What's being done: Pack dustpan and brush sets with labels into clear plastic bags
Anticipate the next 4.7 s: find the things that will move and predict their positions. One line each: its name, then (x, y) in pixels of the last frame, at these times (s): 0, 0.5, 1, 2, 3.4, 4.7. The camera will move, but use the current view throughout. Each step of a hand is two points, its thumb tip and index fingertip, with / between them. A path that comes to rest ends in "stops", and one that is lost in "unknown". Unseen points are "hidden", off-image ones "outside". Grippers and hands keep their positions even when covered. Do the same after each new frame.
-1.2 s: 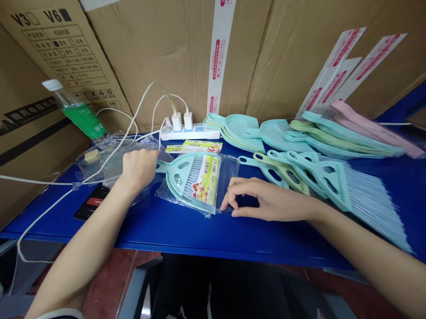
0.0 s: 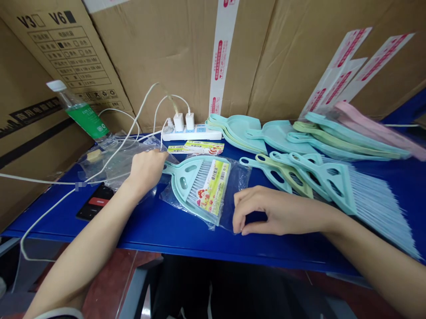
mint dustpan and brush set in clear bag with label: (202, 185) (201, 187) (201, 187) (207, 188) (213, 182) (216, 182)
left hand: (153, 163)/(163, 163) (160, 158)/(165, 157) (158, 156)/(158, 156) (179, 169)/(183, 166) (192, 211)/(191, 218) (187, 220)/(191, 216)
right hand: (236, 233)/(237, 240) (239, 179)/(227, 180) (237, 177)/(225, 180) (250, 186)/(240, 192) (244, 192)/(254, 198) (249, 200)/(257, 203)

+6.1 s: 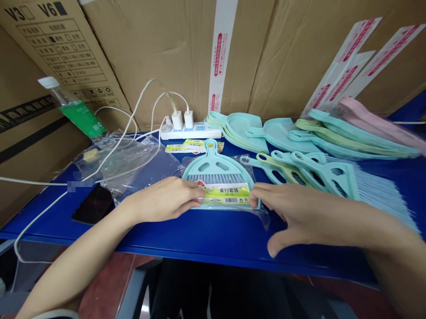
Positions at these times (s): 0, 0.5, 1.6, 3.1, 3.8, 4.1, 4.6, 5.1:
empty clear plastic bag: (138, 170) (138, 170) (138, 170) (143, 172) (154, 183) stops
left hand: (199, 202)/(195, 209) (196, 197)/(196, 202) (192, 187)/(187, 192) (151, 182)/(143, 183) (132, 177)/(134, 179) (131, 179)/(128, 181) (146, 183)/(137, 182) (146, 185)/(141, 182)
right hand: (261, 249)/(263, 219) (249, 199)/(262, 209) (246, 189)/(265, 198) (250, 194)/(255, 188) (250, 192)/(255, 189) (249, 190)/(255, 188) (249, 190)/(241, 195) (246, 187)/(234, 194)

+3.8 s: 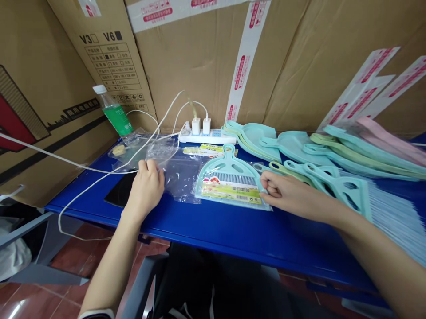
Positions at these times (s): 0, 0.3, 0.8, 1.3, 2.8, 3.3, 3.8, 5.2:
empty clear plastic bag: (177, 176) (176, 177) (178, 177) (176, 178) (171, 178) (171, 178) (171, 178) (148, 151)
left hand: (158, 170)/(158, 172) (156, 172)/(152, 173) (167, 176)/(159, 175) (167, 178)/(162, 176) (155, 184)/(158, 182) (121, 188)/(112, 176) unknown
right hand: (262, 194)/(267, 191) (261, 192)/(267, 191) (260, 192)/(253, 196) (258, 188)/(247, 195) (238, 198)/(221, 191) stops

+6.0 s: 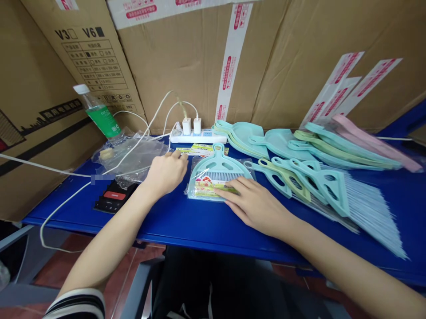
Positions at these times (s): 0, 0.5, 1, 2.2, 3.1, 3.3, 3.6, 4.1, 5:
left hand: (182, 164)/(181, 164) (206, 188)/(211, 185) (210, 200)/(215, 193) (200, 186)/(203, 190) (189, 181)/(187, 190) (193, 181)/(185, 191) (197, 184)/(192, 188) (201, 188)/(214, 189) (184, 178)/(196, 187)
right hand: (226, 197)/(213, 192) (224, 193)/(215, 193) (227, 192)/(219, 189) (244, 188)/(237, 193) (248, 180)/(248, 191) (244, 180)/(243, 186) (229, 195)/(223, 190) (224, 199)/(218, 192) (245, 185)/(246, 197)

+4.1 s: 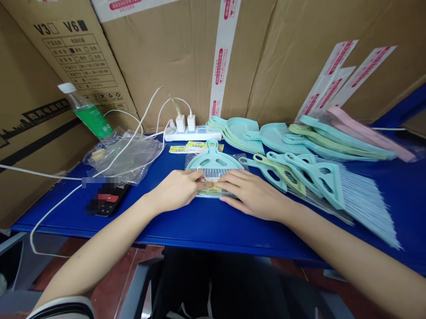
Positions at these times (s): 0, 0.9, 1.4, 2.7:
mint dustpan and brush set in clear bag with label: (213, 174) (215, 174) (215, 174) (225, 173)
left hand: (195, 186)/(210, 187) (178, 177)/(191, 186) (171, 176)/(188, 184) (200, 175)/(195, 155)
right hand: (219, 197)/(213, 190) (239, 182)/(242, 194) (243, 175)/(251, 190) (249, 154)/(240, 149)

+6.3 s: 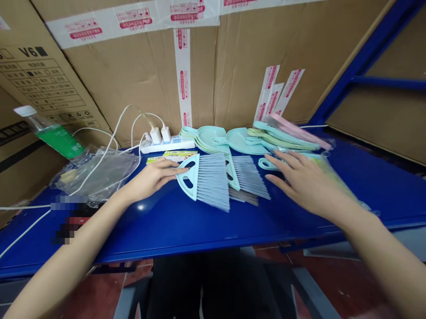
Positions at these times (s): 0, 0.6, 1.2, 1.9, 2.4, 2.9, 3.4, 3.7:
mint dustpan: (242, 140) (242, 140) (241, 139) (174, 150) (163, 190) (157, 183) (201, 192) (200, 196)
mint hand brush: (198, 178) (223, 160) (231, 160) (224, 168) (226, 163) (221, 165) (199, 179) (195, 184)
left hand: (177, 175)/(190, 171) (203, 149)/(208, 150) (219, 144)/(217, 140) (137, 150)/(143, 146) (121, 177)/(134, 171) (109, 172)/(122, 165) (166, 191)/(173, 176) (171, 190)/(178, 180)
right hand: (263, 175)/(257, 159) (226, 172)/(206, 156) (227, 177)/(203, 165) (230, 180)/(203, 170) (234, 173)/(207, 160) (228, 178)/(197, 158) (211, 201)/(185, 182) (201, 209)/(179, 183)

